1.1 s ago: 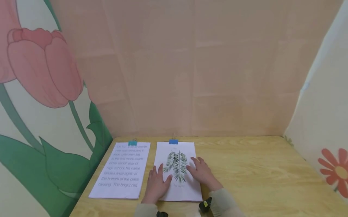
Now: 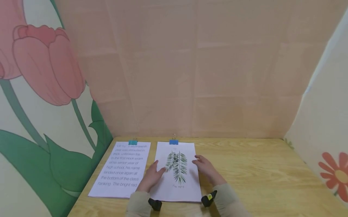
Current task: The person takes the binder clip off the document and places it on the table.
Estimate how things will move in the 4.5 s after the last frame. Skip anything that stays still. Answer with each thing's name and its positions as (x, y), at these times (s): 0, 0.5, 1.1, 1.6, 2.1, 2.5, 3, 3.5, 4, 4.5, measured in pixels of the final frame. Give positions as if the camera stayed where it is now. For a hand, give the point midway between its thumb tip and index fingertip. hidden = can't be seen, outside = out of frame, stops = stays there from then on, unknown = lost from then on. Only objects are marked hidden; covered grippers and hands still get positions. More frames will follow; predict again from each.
blue binder clip: (173, 142) (175, 142) (180, 144) (186, 145) stops
leaf-print paper stack: (176, 171) (177, 171) (183, 173) (188, 177) stops
left hand: (167, 164) (167, 164) (171, 167) (174, 167) (173, 161) (174, 156) (175, 152) stops
right hand: (200, 158) (205, 159) (213, 161) (217, 164) stops

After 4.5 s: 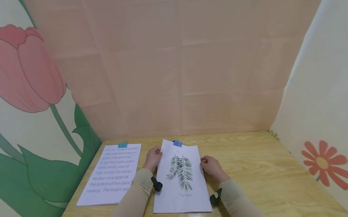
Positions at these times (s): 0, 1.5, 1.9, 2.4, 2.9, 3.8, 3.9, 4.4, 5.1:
blue binder clip: (177, 143) (186, 141) (188, 143) (187, 144) (187, 145) (186, 143) (186, 143) (186, 137) (194, 140)
right hand: (208, 162) (195, 133) (195, 133) (195, 136) (195, 141) (194, 140) (195, 139) (196, 135) (203, 135)

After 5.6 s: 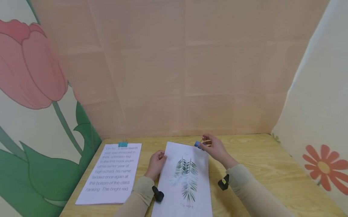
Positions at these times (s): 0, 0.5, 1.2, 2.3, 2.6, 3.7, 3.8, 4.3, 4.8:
blue binder clip: (198, 145) (200, 148) (207, 151) (222, 158) (225, 160) (232, 163) (232, 163) (235, 166) (234, 166)
leaf-print paper stack: (184, 180) (185, 180) (185, 180) (188, 181) (190, 182) (197, 183) (198, 183) (201, 185) (201, 185)
left hand: (173, 155) (173, 155) (174, 156) (176, 157) (177, 158) (182, 160) (182, 161) (185, 162) (186, 161)
right hand: (206, 140) (209, 143) (216, 147) (230, 153) (233, 155) (241, 158) stops

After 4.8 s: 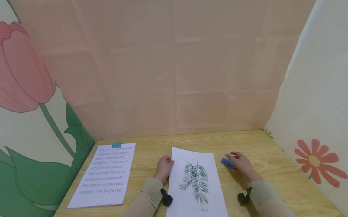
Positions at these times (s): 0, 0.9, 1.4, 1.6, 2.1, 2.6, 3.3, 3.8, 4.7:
left hand: (180, 160) (178, 157) (176, 156) (173, 155) (168, 155) (162, 155) (157, 156) (155, 158) (148, 161)
right hand: (236, 154) (239, 154) (238, 154) (239, 153) (237, 148) (222, 145) (202, 152) (192, 156) (180, 160)

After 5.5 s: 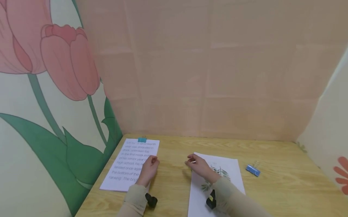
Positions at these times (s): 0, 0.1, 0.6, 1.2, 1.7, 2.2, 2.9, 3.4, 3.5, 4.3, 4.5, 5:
left hand: (164, 159) (163, 158) (158, 159) (151, 158) (147, 158) (142, 158) (132, 156) (129, 157) (129, 157) (126, 157) stops
right hand: (193, 160) (193, 160) (189, 160) (183, 161) (180, 161) (175, 161) (172, 163) (169, 163) (168, 163) (165, 164) stops

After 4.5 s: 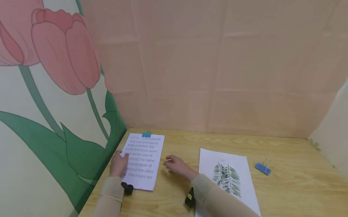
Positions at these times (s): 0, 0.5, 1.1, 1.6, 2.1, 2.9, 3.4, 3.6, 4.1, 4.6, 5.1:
text document with teal clip: (138, 160) (143, 159) (142, 161) (142, 162) (144, 160) (148, 163) (149, 165) (151, 165) (155, 166) (160, 167) (159, 168)
left hand: (129, 153) (130, 153) (130, 154) (130, 154) (131, 152) (135, 153) (138, 155) (139, 156) (143, 157) (147, 154) (149, 152)
right hand: (171, 161) (169, 162) (169, 163) (169, 165) (170, 165) (175, 159) (175, 159) (177, 159) (182, 160) (186, 160) (186, 162)

